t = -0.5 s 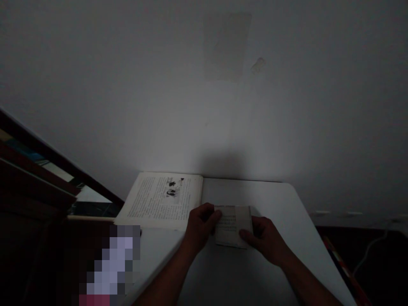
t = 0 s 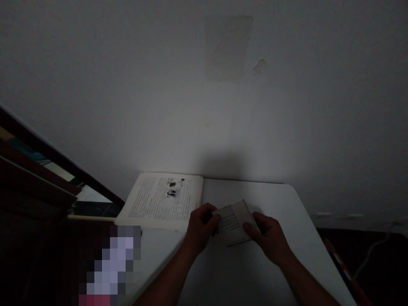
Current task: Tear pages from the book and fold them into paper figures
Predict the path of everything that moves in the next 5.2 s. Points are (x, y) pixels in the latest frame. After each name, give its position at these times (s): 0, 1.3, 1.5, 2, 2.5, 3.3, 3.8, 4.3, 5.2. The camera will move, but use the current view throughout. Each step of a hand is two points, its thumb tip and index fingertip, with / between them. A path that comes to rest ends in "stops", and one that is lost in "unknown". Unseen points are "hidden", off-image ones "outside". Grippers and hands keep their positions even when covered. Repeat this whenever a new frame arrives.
folded printed book page: (236, 224) (231, 238) (229, 237) (227, 234) (233, 239) (233, 236) (235, 239) stops
left hand: (221, 215)/(218, 218) (233, 231)/(230, 228) (232, 234)/(228, 231) (231, 231)/(229, 227) (235, 235)/(239, 224) (237, 238)/(243, 227) (238, 240)/(246, 232) (236, 239)/(242, 228) (226, 215)/(221, 232)

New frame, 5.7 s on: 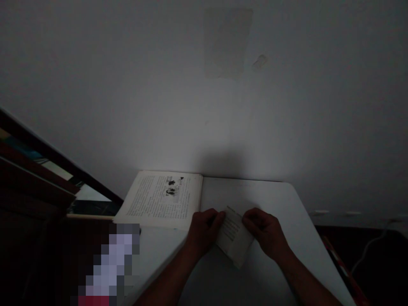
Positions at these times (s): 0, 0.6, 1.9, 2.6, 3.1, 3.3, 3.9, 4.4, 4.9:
folded printed book page: (235, 237) (236, 233) (240, 219) (235, 218) (230, 215) (230, 215) (230, 219) (231, 217) (230, 216)
left hand: (224, 214)/(217, 229) (221, 212)/(222, 212) (222, 234)/(235, 219) (223, 231)/(230, 225) (220, 228)/(227, 222) (220, 227)/(226, 222) (216, 221)/(220, 214) (217, 224)/(218, 216) (216, 222)/(217, 216)
right hand: (243, 220)/(244, 224) (246, 216)/(248, 220) (252, 207)/(250, 211) (249, 211)/(245, 209) (239, 233)/(237, 219) (241, 226)/(236, 223) (243, 222)/(239, 223) (252, 227)/(240, 214) (252, 222)/(246, 217)

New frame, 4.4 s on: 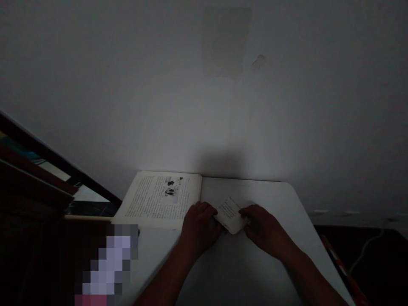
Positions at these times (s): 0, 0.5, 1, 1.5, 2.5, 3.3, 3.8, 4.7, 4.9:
folded printed book page: (230, 218) (229, 216) (229, 217) (230, 220) (231, 225) (233, 225) (236, 223) stops
left hand: (217, 225)/(217, 216) (215, 223)/(216, 216) (215, 220)/(217, 205) (215, 219)/(217, 211) (217, 217)/(219, 218) (232, 243)/(225, 220) (233, 242)/(238, 225) (233, 246)/(237, 215) (233, 246)/(237, 214)
right hand: (251, 227)/(240, 214) (251, 223)/(245, 218) (249, 221)/(243, 216) (246, 219)/(244, 221) (247, 220)/(243, 219) (241, 241)/(239, 220) (242, 240)/(240, 227) (247, 217)/(241, 216) (242, 209)/(241, 210)

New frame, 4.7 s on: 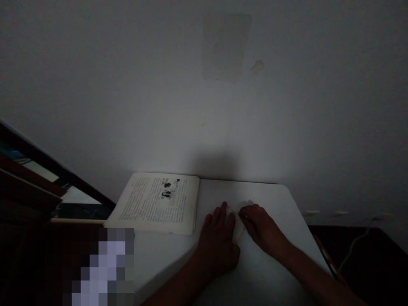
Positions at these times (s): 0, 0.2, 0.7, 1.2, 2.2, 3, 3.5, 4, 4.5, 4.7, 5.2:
left hand: (231, 249)/(235, 217) (231, 249)/(235, 217) (231, 249)/(234, 214) (233, 248)/(235, 217) (234, 248)/(236, 219) (238, 246)/(234, 223) (216, 232)/(225, 221) (220, 237)/(223, 224) (217, 224)/(220, 225) (218, 221)/(220, 223) (223, 207)/(223, 207)
right hand: (244, 219)/(239, 219) (240, 212)/(239, 212) (227, 200)/(228, 198) (249, 220)/(251, 215) (224, 200)/(226, 196) (241, 240)/(238, 227) (241, 247)/(238, 226) (244, 249)/(240, 231) stops

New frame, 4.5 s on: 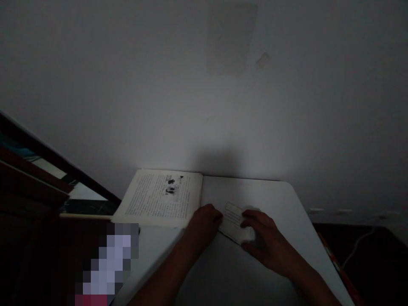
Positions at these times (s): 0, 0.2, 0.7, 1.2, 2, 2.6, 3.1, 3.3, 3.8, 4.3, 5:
left hand: (220, 219)/(223, 221) (221, 216)/(223, 219) (226, 203)/(226, 203) (228, 198)/(228, 197) (235, 252)/(236, 233) (224, 233)/(227, 228) (224, 227)/(226, 225) (225, 226)/(227, 223) (224, 225)/(226, 216) (225, 225)/(224, 219) (222, 222)/(221, 217)
right hand: (247, 244)/(243, 228) (248, 244)/(242, 228) (247, 243)/(242, 229) (248, 245)/(242, 230) (245, 257)/(240, 225) (249, 233)/(244, 228) (247, 228)/(244, 226) (247, 227)/(243, 221) stops

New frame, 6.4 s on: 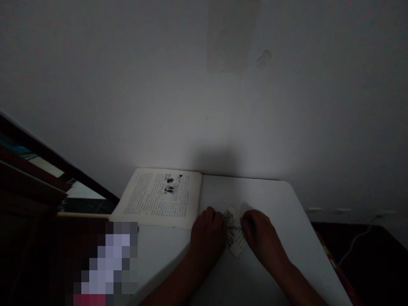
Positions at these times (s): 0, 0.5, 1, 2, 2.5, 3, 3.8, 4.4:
folded printed book page: (234, 231) (236, 230) (237, 231) (238, 240) (241, 240) (242, 239) (237, 245) (238, 246)
left hand: (223, 222)/(222, 224) (228, 223)/(223, 219) (229, 223)/(223, 220) (227, 218)/(225, 227) (228, 218)/(223, 231) (227, 218)/(226, 228) (226, 219)/(220, 231) (225, 219)/(220, 233)
right hand: (245, 221)/(244, 224) (244, 222)/(242, 216) (242, 222)/(244, 218) (242, 235)/(243, 207) (239, 235)/(243, 210) (240, 235)/(240, 213) (247, 230)/(249, 229) (246, 228)/(251, 228)

